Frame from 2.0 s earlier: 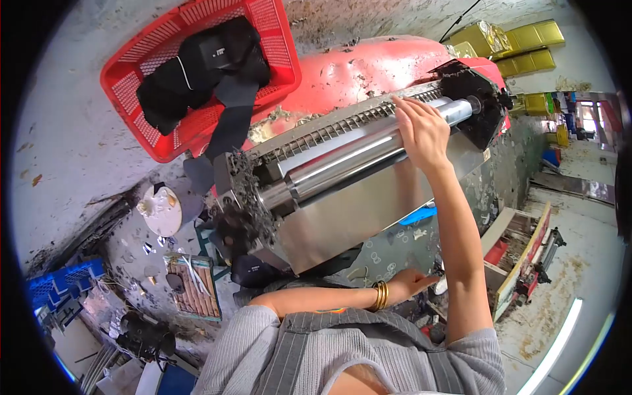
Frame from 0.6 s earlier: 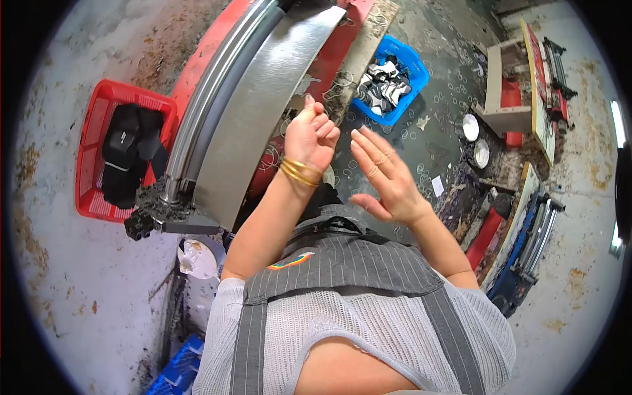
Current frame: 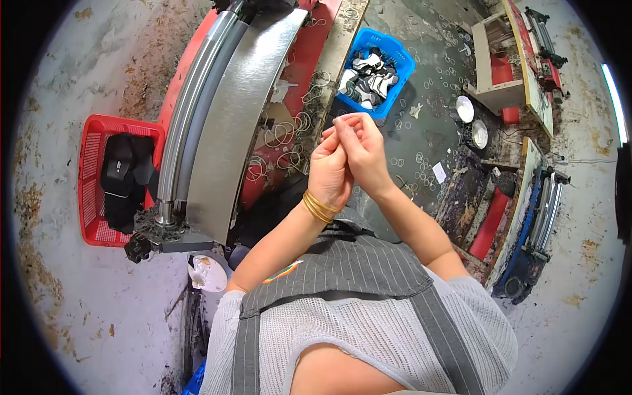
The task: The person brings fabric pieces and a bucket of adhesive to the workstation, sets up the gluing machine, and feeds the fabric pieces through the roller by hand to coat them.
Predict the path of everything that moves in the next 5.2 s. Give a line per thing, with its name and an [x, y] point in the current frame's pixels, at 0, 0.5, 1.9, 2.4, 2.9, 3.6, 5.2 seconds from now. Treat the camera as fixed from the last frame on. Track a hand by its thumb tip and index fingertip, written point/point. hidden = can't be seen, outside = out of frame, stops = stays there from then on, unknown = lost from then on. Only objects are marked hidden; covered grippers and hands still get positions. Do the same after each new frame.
black fabric piece: hidden hidden [251, 189] [291, 154] [315, 176] [293, 177] hidden
left hand: [348, 134]/[358, 120] [354, 162]/[342, 133] [162, 199]/[155, 185] [282, 167]/[258, 104] [326, 204]/[317, 191] [308, 199]/[299, 187] unknown
right hand: [342, 120]/[337, 123] [343, 180]/[334, 159] [266, 167]/[263, 164] [304, 148]/[294, 143] [292, 33]/[299, 21] [302, 30]/[313, 17] unknown

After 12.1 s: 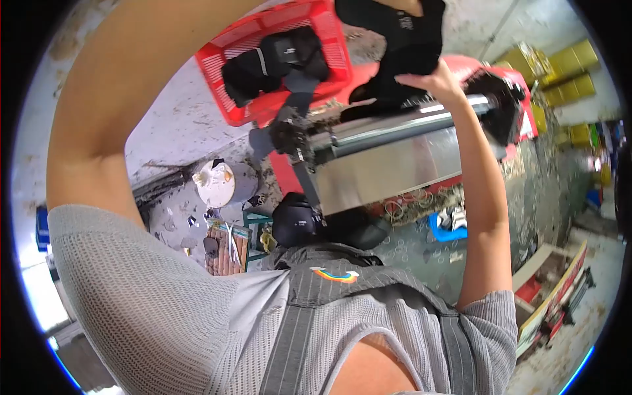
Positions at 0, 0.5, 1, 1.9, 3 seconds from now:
black fabric piece: [403, 49] [290, 62] [293, 100] stops
left hand: [415, 11]/[429, 2] [232, 71]/[241, 59] [279, 194]/[278, 177] [322, 217]/[322, 207] [318, 216]/[321, 211]
right hand: [400, 78]/[398, 59] [343, 47]/[325, 33] [433, 169]/[427, 162] [310, 218]/[310, 201] [311, 228]/[308, 221]

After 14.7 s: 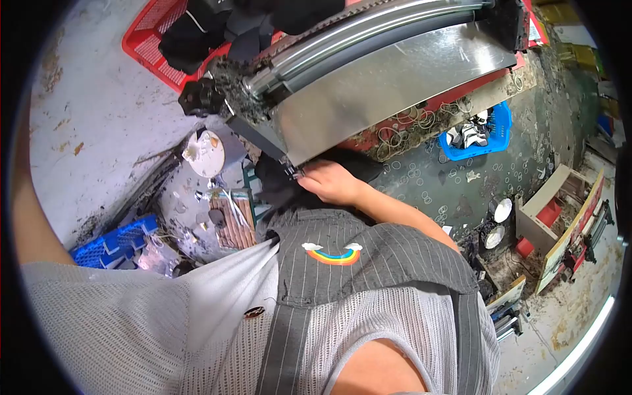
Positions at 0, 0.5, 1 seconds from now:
black fabric piece: hidden [318, 19] outside

